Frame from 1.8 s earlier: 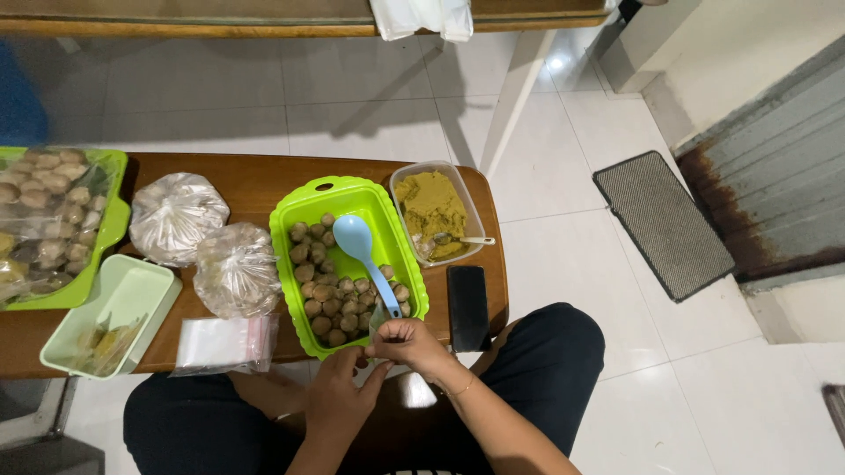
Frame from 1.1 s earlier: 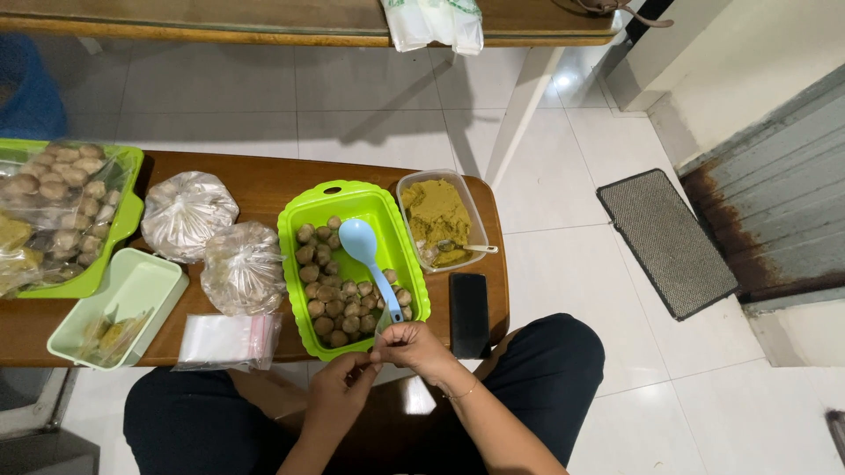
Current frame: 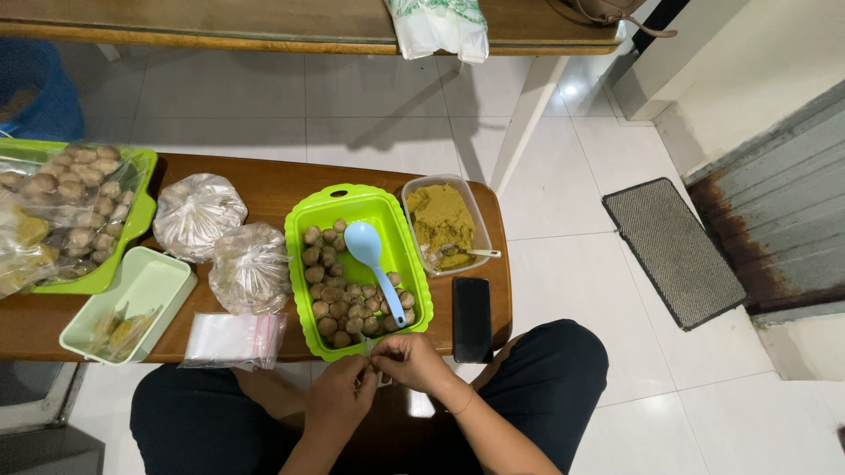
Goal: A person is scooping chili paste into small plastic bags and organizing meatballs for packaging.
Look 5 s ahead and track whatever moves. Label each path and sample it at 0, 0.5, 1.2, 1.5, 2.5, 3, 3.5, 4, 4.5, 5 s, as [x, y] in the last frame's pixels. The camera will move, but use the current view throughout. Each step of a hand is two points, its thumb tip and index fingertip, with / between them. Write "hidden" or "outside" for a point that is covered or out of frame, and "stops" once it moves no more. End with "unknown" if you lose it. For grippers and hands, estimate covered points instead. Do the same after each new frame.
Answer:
small clear plastic bag: [374, 362] [365, 353] [373, 355] [369, 354] [364, 364] [361, 368] [339, 371] [339, 358] [342, 354] [345, 353]
left hand: [370, 373]/[364, 382] [358, 367]/[351, 379] [383, 377]/[368, 383] [389, 379]/[367, 334] [366, 370]/[362, 356] [356, 379]/[357, 360] [358, 364]/[345, 356] [358, 358]/[344, 346] [361, 352]/[349, 344] [365, 351]/[353, 343]
right hand: [372, 359]/[368, 364] [378, 353]/[385, 361] [386, 346]/[388, 352] [382, 354]/[368, 357] [364, 367]/[358, 368] [361, 372]/[359, 377] [388, 330]/[381, 323] [482, 252]/[500, 240] [473, 253]/[478, 256] [486, 259]/[472, 234]

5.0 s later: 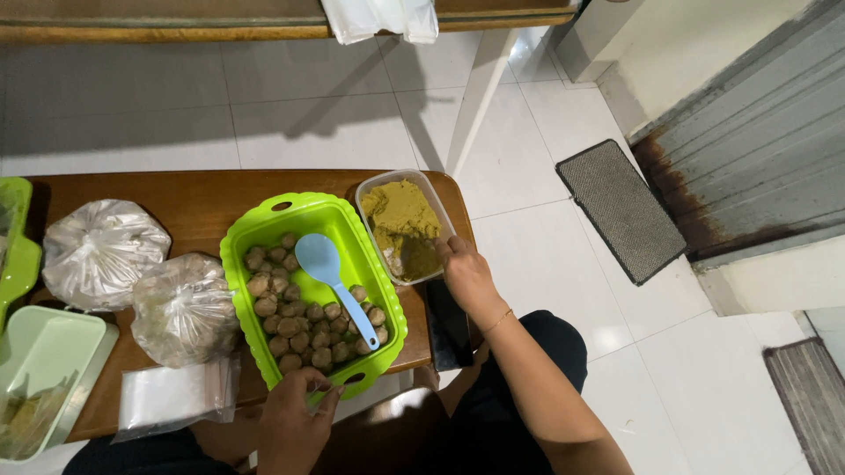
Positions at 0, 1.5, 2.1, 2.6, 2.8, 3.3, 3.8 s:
small metal spoon with pale handle: [428, 241] [425, 248] [411, 257] [422, 253] [417, 261] stops
right hand: [456, 262]/[438, 238] [449, 267]/[430, 242] [429, 268]/[414, 256] [447, 269]/[444, 270] [443, 271]/[438, 274] [441, 270]/[426, 260] [439, 265]/[429, 262]

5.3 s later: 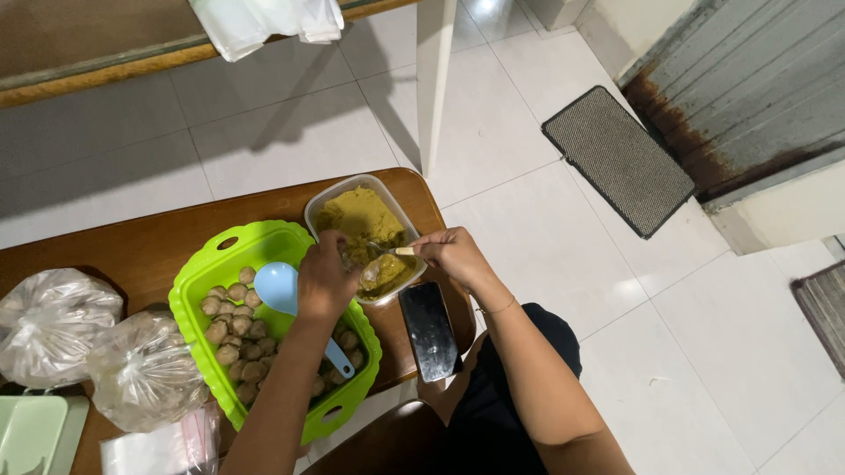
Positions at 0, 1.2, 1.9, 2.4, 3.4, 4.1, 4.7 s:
small clear plastic bag: [357, 263] [368, 273] [336, 255] [308, 267] [310, 279] stops
small metal spoon with pale handle: [389, 251] [383, 263] [379, 240] [388, 256] [402, 252] [385, 278] [382, 283]
left hand: [357, 268]/[341, 242] [352, 273]/[358, 257] [347, 252]/[331, 237] [336, 258]/[310, 245] [342, 275]/[322, 259] [343, 278]/[320, 261] [339, 279]/[317, 268]
right hand: [417, 249]/[411, 246] [393, 268]/[381, 263] [404, 251]/[395, 243] [404, 279]/[407, 276] [421, 275]/[421, 269] [406, 288]/[405, 288] [398, 282]/[394, 280]

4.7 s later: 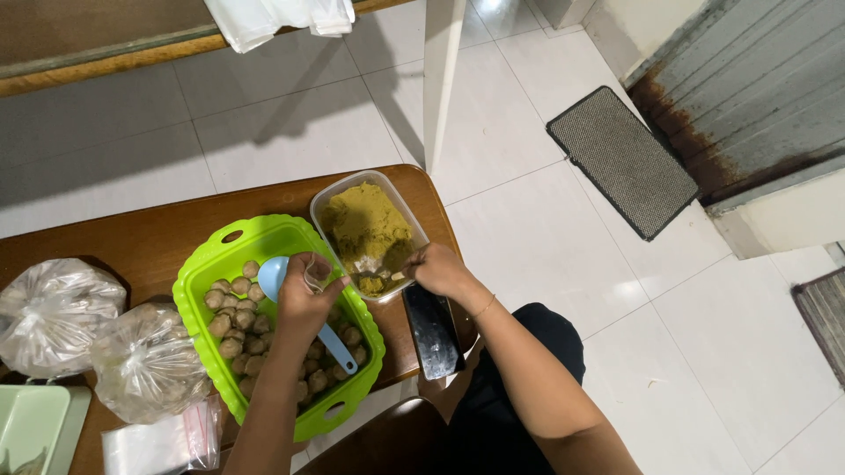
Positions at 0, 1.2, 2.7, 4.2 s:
small clear plastic bag: [314, 278] [365, 267] [366, 259] [317, 286]
small metal spoon with pale handle: [387, 280] [392, 255] [385, 252] [405, 261]
left hand: [345, 275]/[322, 263] [337, 267]/[344, 253] [362, 270]/[346, 238] [328, 273]/[346, 251]
right hand: [403, 279]/[399, 277] [414, 258]/[405, 257] [410, 254]/[392, 247] [424, 260]/[417, 253]

